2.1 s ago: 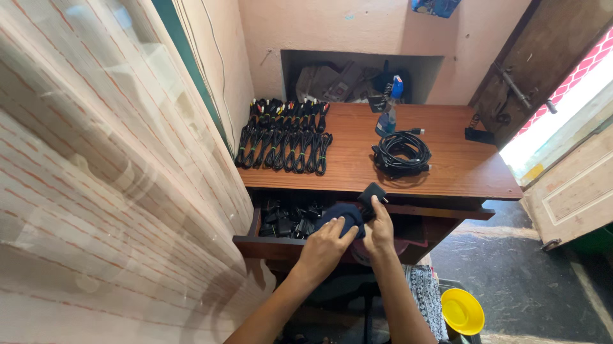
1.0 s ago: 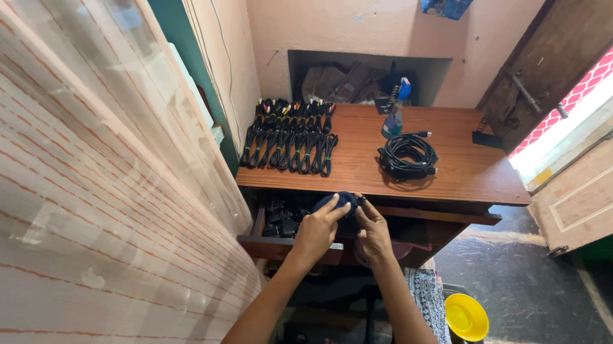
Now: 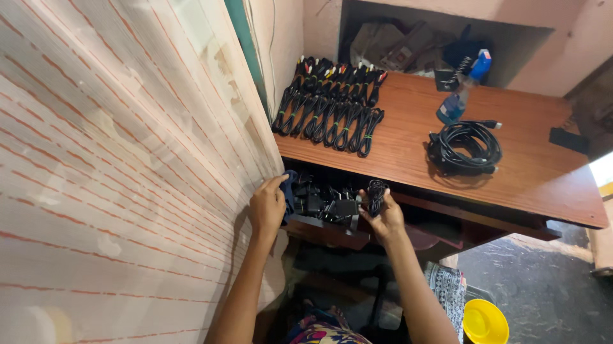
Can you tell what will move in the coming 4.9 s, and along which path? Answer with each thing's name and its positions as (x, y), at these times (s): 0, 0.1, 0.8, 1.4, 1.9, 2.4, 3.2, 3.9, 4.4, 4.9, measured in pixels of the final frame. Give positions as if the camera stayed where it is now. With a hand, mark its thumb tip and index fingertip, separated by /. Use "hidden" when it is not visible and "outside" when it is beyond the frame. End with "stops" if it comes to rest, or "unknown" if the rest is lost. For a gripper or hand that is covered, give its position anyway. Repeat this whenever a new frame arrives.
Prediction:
dark blue cloth: (288, 191) (285, 203) (273, 217) (270, 210) (264, 209) (264, 209) (318, 195) (463, 285) outside outside
black power adapter with bundled cord: (374, 197) (366, 200) (350, 199) (310, 194) (307, 189) hidden hidden hidden hidden hidden
left hand: (278, 188)/(286, 174) (280, 197)/(294, 183) (305, 218)/(303, 218) (296, 216)/(299, 215) (291, 210)/(297, 209) (293, 206)/(296, 208) (322, 192)/(317, 162) (481, 280)/(472, 265) outside outside
right hand: (388, 189)/(374, 188) (384, 187)/(364, 189) (353, 198)/(354, 189) (316, 200)/(307, 182) (314, 191)/(311, 181) (307, 191)/(311, 171) (332, 202)/(343, 175) (483, 315)/(533, 306) outside outside

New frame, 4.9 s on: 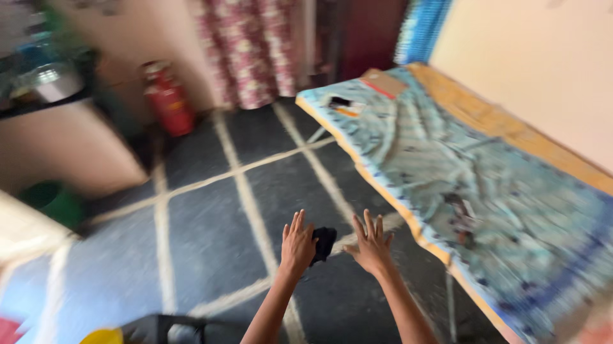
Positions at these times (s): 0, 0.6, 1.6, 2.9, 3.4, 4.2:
dark blue cloth: (324, 244) (349, 235) (377, 252) (381, 239) (381, 250) (405, 245)
black power adapter with thin cord: hidden (421, 209) (421, 209) (415, 215) (427, 204) (434, 199)
left hand: (315, 240)/(312, 228) (345, 228)/(345, 220) (369, 252)/(372, 242) (376, 243)/(372, 237) (377, 255)/(372, 248) (392, 235)/(401, 214)
right hand: (344, 247)/(355, 216) (376, 254)/(398, 234) (400, 281)/(421, 260) (412, 235)/(406, 224) (419, 222)/(424, 211) (424, 218)/(439, 196)

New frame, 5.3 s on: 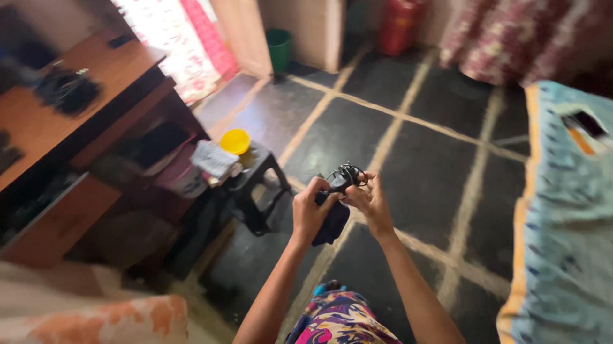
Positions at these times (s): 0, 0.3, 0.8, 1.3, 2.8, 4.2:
dark blue cloth: (331, 222) (277, 209) (213, 180) (173, 158) (81, 114) (41, 116)
black power adapter with thin cord: (344, 179) (274, 167) (202, 133) (156, 113) (38, 48) outside
left hand: (337, 194)/(326, 188) (276, 178)/(264, 175) (214, 149)/(201, 137) (173, 130)/(162, 124) (72, 87)/(76, 85) (16, 93)/(5, 88)
right hand: (351, 189)/(358, 175) (299, 166)/(298, 168) (225, 148)/(217, 123) (185, 131)/(172, 113) (67, 56)/(59, 56) (54, 79)/(36, 80)

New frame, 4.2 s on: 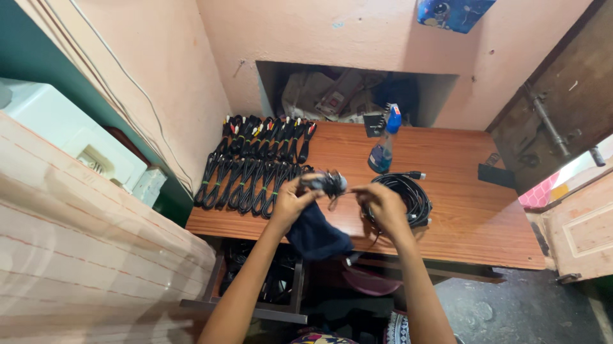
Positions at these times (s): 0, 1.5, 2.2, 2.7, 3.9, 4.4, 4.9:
dark blue cloth: (316, 234) (308, 242) (300, 244) (307, 258) (315, 228) (316, 230) (312, 224)
black power adapter with thin cord: (326, 183) (322, 189) (333, 204) (336, 210) (356, 218) (343, 213) (337, 205)
left hand: (325, 194)/(325, 177) (318, 197)/(320, 182) (328, 213)/(326, 195) (326, 220)/(331, 205) (317, 213)/(310, 207) (323, 214)/(313, 205) (306, 203)/(295, 204)
right hand: (367, 200)/(354, 188) (358, 225)/(351, 228) (350, 214)/(354, 208) (362, 208)/(371, 190) (361, 219)/(359, 219) (348, 216)/(344, 210) (340, 207)/(338, 200)

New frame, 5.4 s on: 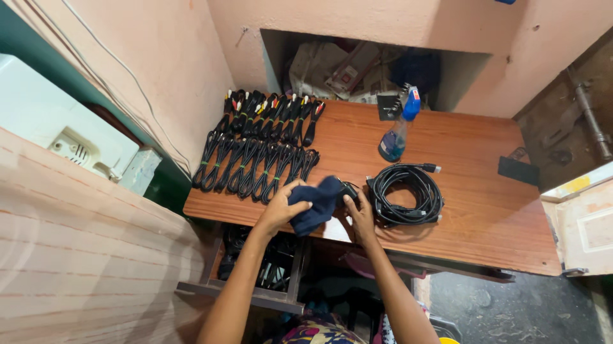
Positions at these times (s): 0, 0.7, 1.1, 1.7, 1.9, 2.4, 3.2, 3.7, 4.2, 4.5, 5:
dark blue cloth: (314, 204) (341, 191) (335, 200) (337, 192) (333, 200) (321, 202) (327, 196) (328, 199) (326, 198) (327, 198) (338, 201)
left hand: (309, 206)/(308, 198) (334, 187)/(339, 177) (332, 195)/(331, 186) (339, 184)/(337, 175) (335, 190)/(332, 180) (322, 200)/(318, 187) (336, 208)/(338, 192) (331, 210)/(337, 199) (332, 212)/(336, 199) (331, 211)/(336, 199) (335, 201)/(336, 188)
right hand: (345, 197)/(343, 193) (344, 199)/(344, 192) (348, 197)/(344, 194) (341, 200)/(342, 196) (347, 196)/(344, 192) (346, 198)/(348, 187) (344, 204)/(351, 192) (354, 197)/(352, 191) (349, 199)/(351, 183) (344, 203)/(353, 177) (339, 206)/(352, 182)

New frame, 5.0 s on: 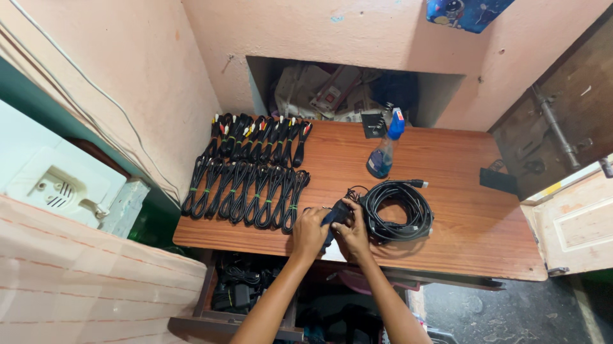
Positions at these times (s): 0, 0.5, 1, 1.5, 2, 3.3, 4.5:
dark blue cloth: (331, 222) (329, 224) (322, 239) (324, 232) (327, 225) (317, 238) (320, 234)
black power adapter with thin cord: (343, 209) (344, 213) (341, 211) (342, 212) (341, 214) (329, 211) (331, 212)

